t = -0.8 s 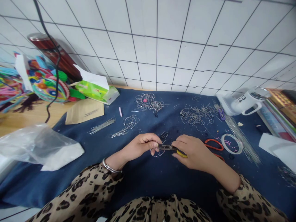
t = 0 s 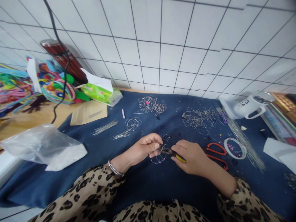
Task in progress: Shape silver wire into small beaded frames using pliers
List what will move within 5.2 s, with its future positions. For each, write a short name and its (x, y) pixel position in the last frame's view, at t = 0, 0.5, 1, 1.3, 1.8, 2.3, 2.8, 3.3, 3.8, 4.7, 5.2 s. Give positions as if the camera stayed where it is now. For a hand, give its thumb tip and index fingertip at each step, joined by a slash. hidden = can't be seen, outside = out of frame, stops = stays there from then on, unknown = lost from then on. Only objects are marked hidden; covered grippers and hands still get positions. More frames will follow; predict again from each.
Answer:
yellow-handled pliers: (173, 154) (173, 150) (172, 149) (172, 150) (172, 149) (172, 148) stops
beaded silver wire frame: (158, 154) (160, 151) (161, 142) (160, 144) (161, 145) (160, 146) (159, 151) (160, 153) (160, 154) (159, 155) (158, 157)
left hand: (160, 144)/(161, 143) (158, 139)/(160, 138) (158, 143)/(161, 140) (157, 142)/(159, 140) (157, 141)/(160, 140) (157, 141)/(161, 140) (158, 142)/(161, 144) (160, 144)/(164, 146) (160, 145)/(163, 148) (160, 145)/(162, 150) (159, 146)/(161, 151)
right hand: (174, 158)/(172, 152) (173, 155)/(172, 150) (172, 154)/(171, 149) (171, 155)/(170, 152) (172, 154)/(171, 151) (172, 153)/(171, 149) (175, 152)/(173, 145) (176, 151)/(174, 145) (175, 154)/(173, 146) (179, 150)/(175, 145) (179, 151)/(175, 144)

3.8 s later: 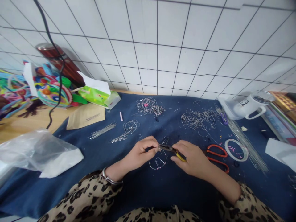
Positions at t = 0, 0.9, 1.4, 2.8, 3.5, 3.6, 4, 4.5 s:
left hand: (158, 148)/(161, 151) (158, 149)/(160, 154) (157, 150)/(158, 155) (157, 148)/(159, 151) (157, 150)/(159, 154) (157, 149)/(159, 153) (158, 148)/(158, 152) (157, 150)/(158, 156)
right hand: (174, 158)/(172, 149) (177, 153)/(173, 148) (177, 155)/(173, 147) (175, 158)/(173, 154) (177, 157)/(174, 153) (176, 158)/(174, 155) (174, 160)/(174, 160) (175, 161)/(171, 155)

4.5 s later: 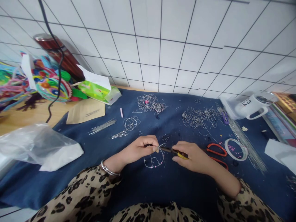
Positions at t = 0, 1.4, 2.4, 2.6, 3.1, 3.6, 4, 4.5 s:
left hand: (158, 148)/(158, 153) (156, 150)/(157, 155) (158, 148)/(158, 146) (158, 148)/(159, 148) (158, 149)/(160, 148) (158, 146)/(158, 148) (158, 148)/(159, 150) (158, 149)/(158, 152)

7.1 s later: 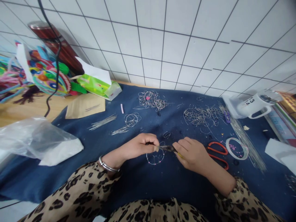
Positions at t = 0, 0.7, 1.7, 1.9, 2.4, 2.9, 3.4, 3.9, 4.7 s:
beaded silver wire frame: (155, 154) (156, 154) (152, 163) (153, 162) (157, 150) (158, 147) (157, 147) (158, 147) (159, 143)
left hand: (157, 148)/(158, 152) (158, 148)/(158, 151) (157, 156)/(156, 158) (157, 155)/(156, 157) (158, 145)/(159, 145) (158, 142)/(159, 142) stops
right hand: (177, 152)/(173, 146) (176, 153)/(174, 149) (177, 155)/(172, 149) (177, 155)/(172, 149) (174, 154)/(171, 149) (173, 155)/(170, 153) (172, 156)/(169, 154) (175, 153)/(171, 147) (175, 152)/(173, 145)

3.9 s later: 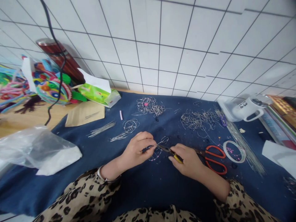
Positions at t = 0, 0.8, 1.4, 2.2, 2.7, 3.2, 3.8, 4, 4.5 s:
beaded silver wire frame: (155, 152) (156, 148) (156, 148) (155, 155) (155, 158) (153, 157) (155, 157) (156, 151) (156, 149)
left hand: (154, 146)/(157, 145) (153, 146)/(156, 145) (153, 145)/(156, 145) (156, 147)/(158, 149) (158, 150)/(158, 152) (156, 148)/(157, 152) (157, 151)/(159, 151) (156, 148)/(159, 144) (155, 146)/(158, 144)

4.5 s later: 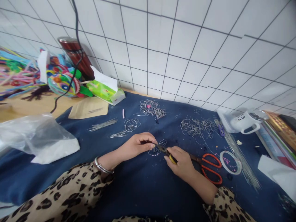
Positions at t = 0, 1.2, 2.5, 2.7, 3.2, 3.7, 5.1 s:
beaded silver wire frame: (155, 149) (157, 153) (158, 152) (158, 151) (159, 150) (157, 152) (153, 161)
left hand: (155, 146)/(158, 145) (154, 151)/(157, 149) (157, 147)/(158, 148) (157, 148)/(158, 149) (156, 147)/(157, 149) (155, 146)/(156, 148) (156, 153)/(155, 156)

